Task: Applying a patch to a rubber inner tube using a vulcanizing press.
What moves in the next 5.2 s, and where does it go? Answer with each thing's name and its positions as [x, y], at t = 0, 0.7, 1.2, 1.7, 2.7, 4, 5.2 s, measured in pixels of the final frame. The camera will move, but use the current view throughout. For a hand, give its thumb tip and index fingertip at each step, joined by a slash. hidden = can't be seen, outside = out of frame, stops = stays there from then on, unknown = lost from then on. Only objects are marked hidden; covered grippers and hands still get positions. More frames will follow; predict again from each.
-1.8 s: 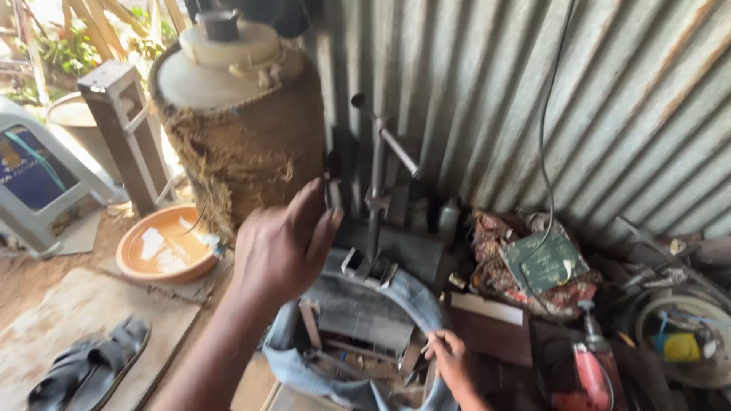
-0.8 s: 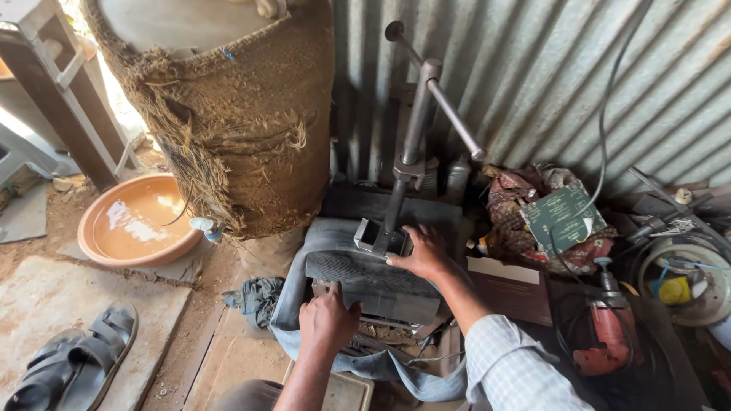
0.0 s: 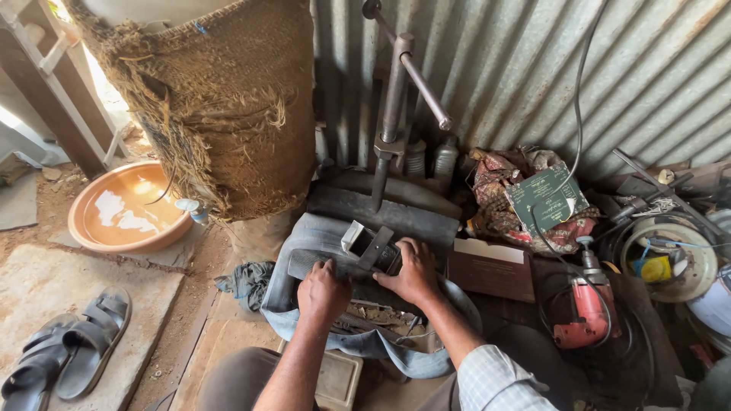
dark metal press block: [373, 248] [372, 250] [370, 247] [369, 246] [388, 257] [407, 224] [406, 239]
white paper sheet: [351, 235] [348, 238] [347, 241] [345, 240] [355, 243] [371, 247] [370, 245]
left hand: [350, 278]/[334, 268] [344, 290]/[338, 247] [347, 291]/[344, 251] [346, 292]/[349, 255] [353, 301]/[358, 260] [352, 299]/[357, 260] [358, 291]/[328, 252]
right hand: [378, 276]/[398, 243] [378, 273]/[397, 240] [376, 271]/[395, 235] [377, 270]/[395, 234] [398, 279]/[415, 245] [419, 240]/[437, 227] [394, 256]/[399, 250]

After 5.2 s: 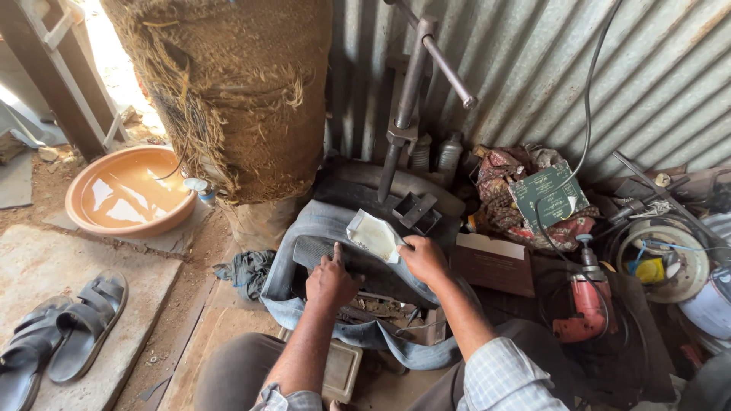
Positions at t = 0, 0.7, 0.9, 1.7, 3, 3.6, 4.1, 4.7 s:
gray rubber inner tube: [327, 217] [321, 211] [317, 210] [289, 232] [318, 230] [327, 226] stops
white paper sheet: [375, 235] [364, 218] [357, 215] [339, 262] [376, 252] [389, 252] [389, 256] [380, 264]
left hand: [362, 279]/[333, 241] [386, 267]/[333, 242] [384, 268]/[332, 241] [271, 245]/[275, 244] [347, 261]/[346, 268] [352, 259]/[347, 279] [344, 256]/[348, 268] [350, 261]/[355, 257]
right hand: [398, 247]/[402, 242] [399, 223]/[398, 226] [392, 222]/[392, 226] [381, 285]/[377, 284] [371, 272]/[381, 271] [382, 266]/[384, 268] [397, 269]/[393, 271] [393, 253]/[397, 228]

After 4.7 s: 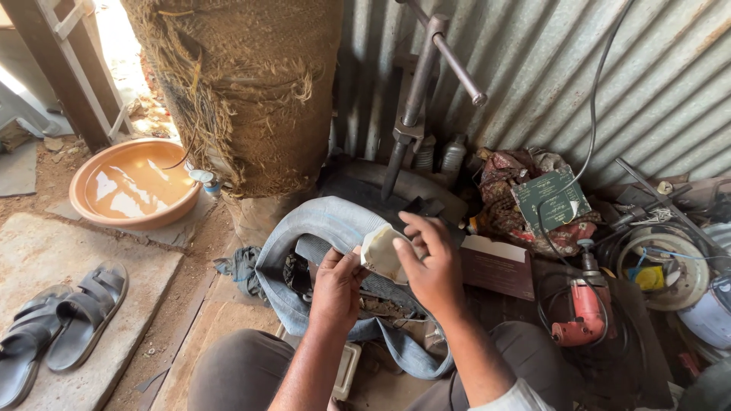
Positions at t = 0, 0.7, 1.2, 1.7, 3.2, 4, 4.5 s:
gray rubber inner tube: [331, 217] [330, 215] [330, 215] [324, 214] [326, 212] [318, 211] [308, 215]
white paper sheet: [384, 251] [382, 251] [388, 253] [383, 245] [380, 232] [378, 239] [370, 241]
left hand: [354, 249]/[359, 245] [354, 244]/[358, 245] [351, 246]/[355, 244] [349, 250]/[354, 243] [377, 264]/[375, 240] [367, 262]/[365, 234] [360, 257]/[360, 231]
right hand: [397, 242]/[402, 217] [392, 268]/[392, 263] [400, 281]/[412, 264] [412, 286]/[409, 268] [406, 254]/[406, 250] [431, 239]/[423, 228] [410, 265]/[403, 253]

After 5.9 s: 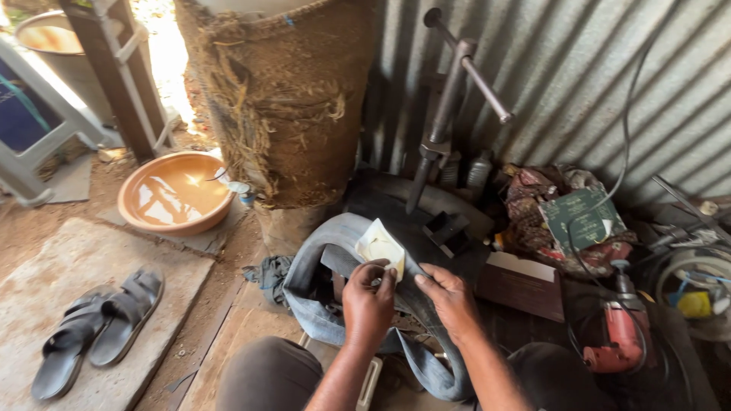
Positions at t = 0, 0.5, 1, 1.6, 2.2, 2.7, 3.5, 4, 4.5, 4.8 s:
gray rubber inner tube: [338, 229] [345, 229] [345, 230] [366, 241] [347, 236] [342, 233] [361, 218] stops
white paper sheet: [380, 248] [385, 252] [385, 253] [348, 230] [188, 263] [189, 298] stops
left hand: [392, 269]/[391, 276] [388, 270]/[388, 271] [373, 263]/[376, 268] [334, 259]/[332, 258] [175, 280]/[178, 282] [343, 258]/[333, 266] [378, 260]/[382, 238] [387, 263]/[385, 247] [388, 264]/[387, 254] [379, 262]/[376, 259]
right hand: [419, 279]/[413, 269] [420, 279]/[413, 272] [426, 280]/[419, 273] [427, 284]/[422, 276] [428, 286]/[421, 277] [420, 286]/[414, 279] [411, 278]/[434, 249] [408, 272]/[425, 249] [397, 276]/[412, 261] [402, 269]/[415, 267]

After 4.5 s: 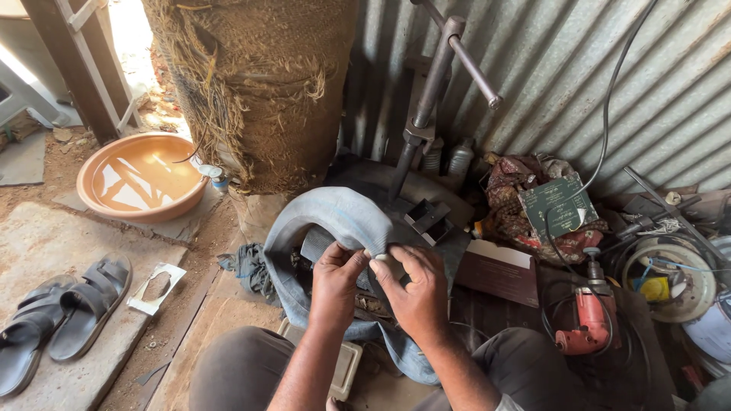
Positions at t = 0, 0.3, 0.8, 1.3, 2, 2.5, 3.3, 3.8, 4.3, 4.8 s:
gray rubber inner tube: [342, 211] [341, 207] [333, 208] [329, 206] [331, 210] [327, 221] [317, 225] [336, 215] [330, 214] [325, 219]
left hand: [366, 251]/[365, 241] [356, 250]/[353, 247] [347, 247]/[342, 238] [347, 243]/[346, 229] [358, 250]/[357, 238] [366, 252]/[368, 244] [355, 247]/[357, 241] [356, 252]/[348, 264] [358, 249]/[373, 253] [363, 254]/[376, 257]
right hand: [375, 264]/[390, 248] [380, 257]/[393, 255] [369, 265]/[385, 243] [378, 266]/[398, 231] [392, 255]/[398, 231] [372, 265]/[381, 254] [371, 258]/[377, 251] [394, 245]/[383, 247] [378, 254]/[379, 243] [381, 257]/[380, 246]

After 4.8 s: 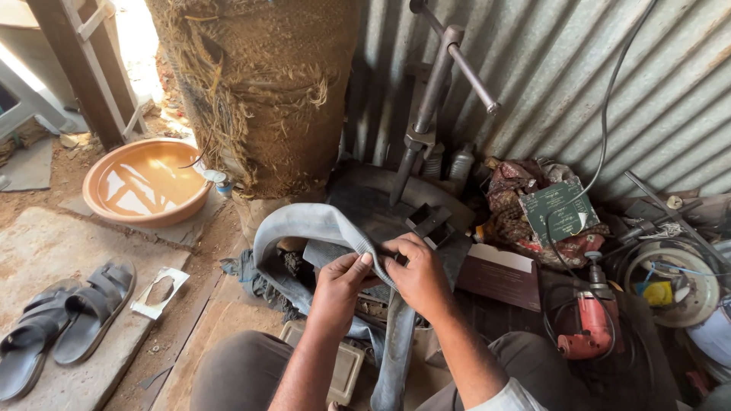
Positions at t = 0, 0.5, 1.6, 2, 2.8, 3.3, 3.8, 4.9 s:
left hand: [367, 255]/[380, 259] [366, 253]/[379, 255] [356, 256]/[355, 258] [373, 255]/[377, 262] [354, 255]/[361, 252] [364, 261]/[362, 256] [367, 256]/[369, 264] [344, 244]/[356, 249]
right hand: [385, 259]/[384, 248] [381, 253]/[383, 248] [387, 246]/[390, 247] [388, 247]/[384, 249] [377, 259]/[370, 269] [374, 259]/[368, 267] [374, 255]/[373, 263] [395, 244]/[379, 255]

